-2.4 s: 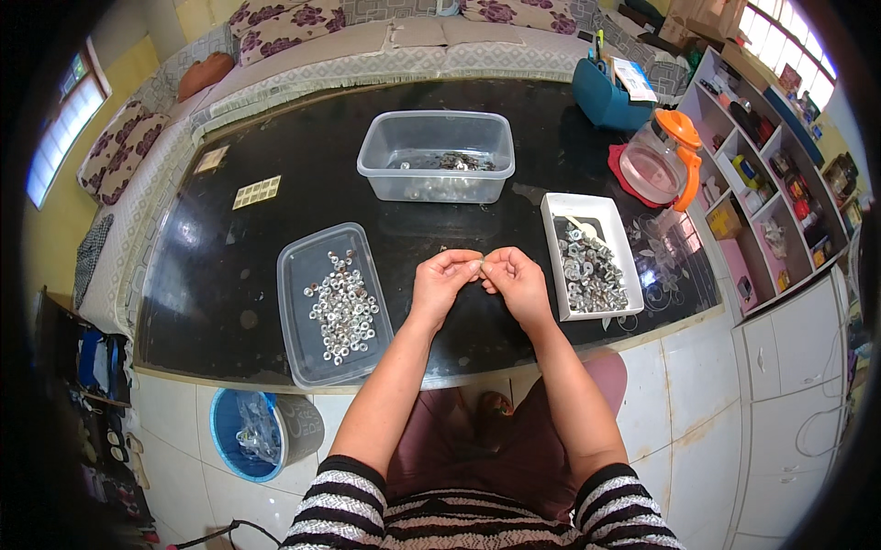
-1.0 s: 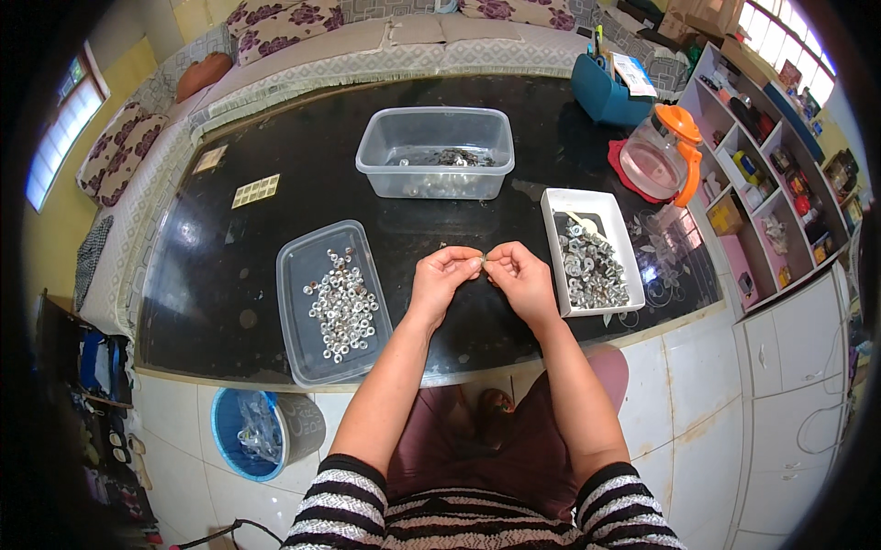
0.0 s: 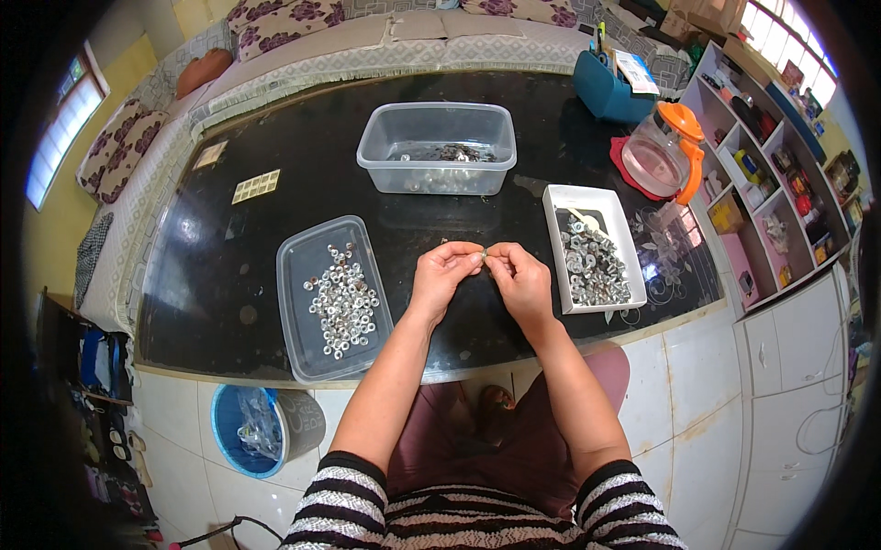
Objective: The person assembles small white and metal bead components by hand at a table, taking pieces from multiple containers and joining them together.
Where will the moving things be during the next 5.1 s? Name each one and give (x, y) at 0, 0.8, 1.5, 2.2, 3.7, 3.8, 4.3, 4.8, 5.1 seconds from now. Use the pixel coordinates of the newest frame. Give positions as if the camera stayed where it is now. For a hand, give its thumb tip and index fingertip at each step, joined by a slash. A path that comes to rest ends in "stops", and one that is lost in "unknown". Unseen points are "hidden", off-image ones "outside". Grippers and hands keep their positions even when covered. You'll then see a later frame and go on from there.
small silver bead assembly: (483, 254) (485, 257) (487, 259) (485, 258) (547, 235) (553, 236) (571, 222) hidden hidden
left hand: (478, 256)/(479, 250) (480, 256)/(483, 251) (483, 260)/(484, 254) (481, 260)/(482, 253) (543, 238)/(545, 232) (546, 237)/(548, 231) (566, 226)/(568, 218) (568, 224)/(568, 222) (563, 229)/(566, 225)
right hand: (491, 259)/(496, 253) (492, 256)/(490, 258) (494, 259)/(489, 265) (513, 249)/(516, 244) (592, 273)/(588, 273) (591, 270)/(587, 271) (619, 245)/(625, 247) stops

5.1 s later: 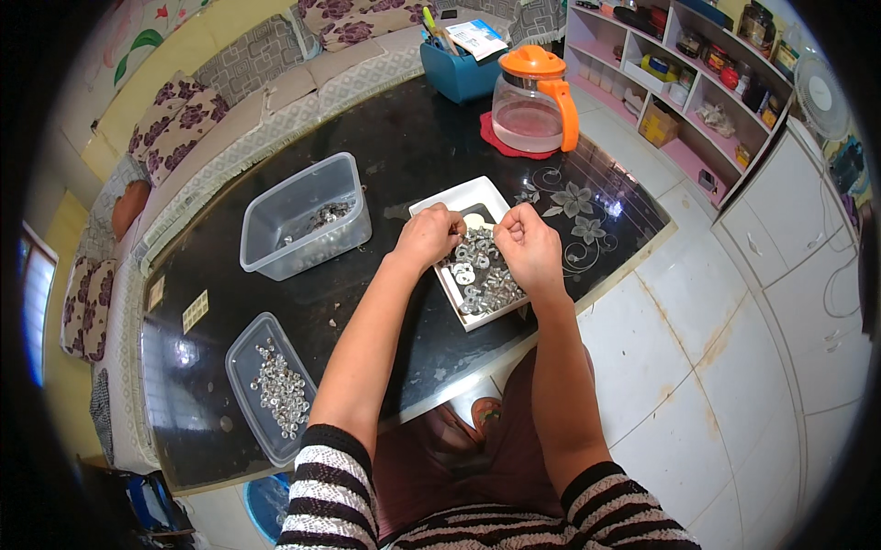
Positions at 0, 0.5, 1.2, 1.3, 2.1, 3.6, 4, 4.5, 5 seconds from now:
small white ring bead: hidden hidden hidden hidden hidden hidden hidden (272, 396) (309, 343)
left hand: (453, 237)/(455, 233) (452, 257)/(456, 244) (453, 260)/(447, 251) (453, 259)/(447, 251) (347, 317)/(349, 305) (360, 317)/(358, 304) (320, 353)/(319, 342) (274, 403)/(265, 393) (307, 350)/(306, 341)
right hand: (499, 229)/(508, 229) (497, 231)/(504, 231) (494, 231)/(502, 231) (494, 231)/(502, 231) (369, 301)/(372, 296) (366, 312)/(364, 307) (360, 319)/(358, 316) stops

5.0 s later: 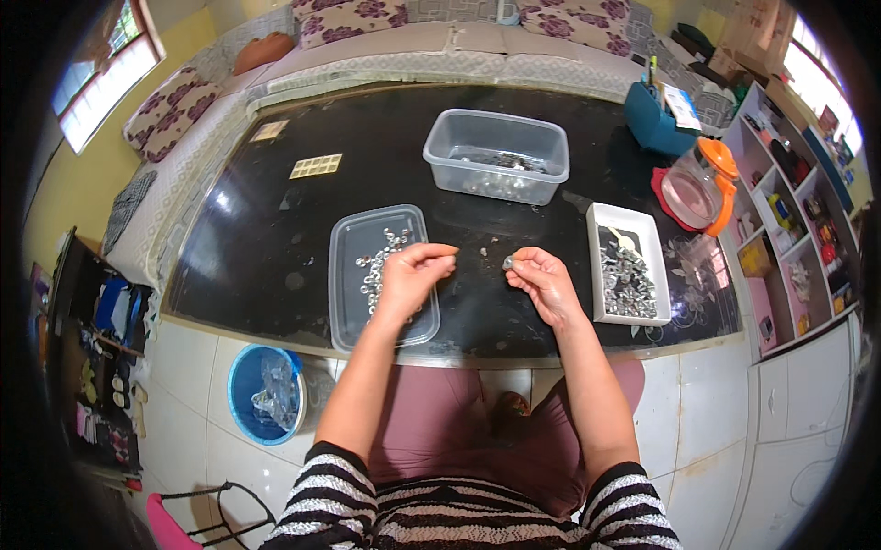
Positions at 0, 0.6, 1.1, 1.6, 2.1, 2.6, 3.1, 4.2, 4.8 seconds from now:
small white ring bead: (454, 256) (514, 259) stops
left hand: (449, 260)/(452, 253) (511, 259)/(514, 249) (518, 262)/(520, 254) stops
right hand: (518, 262)/(515, 258) (524, 261)/(526, 255) (528, 263)/(530, 256) (531, 258)/(527, 259) (532, 258)/(527, 258) (528, 256)/(522, 269) (533, 252)/(527, 281) (534, 252)/(525, 273) (533, 250)/(524, 271)

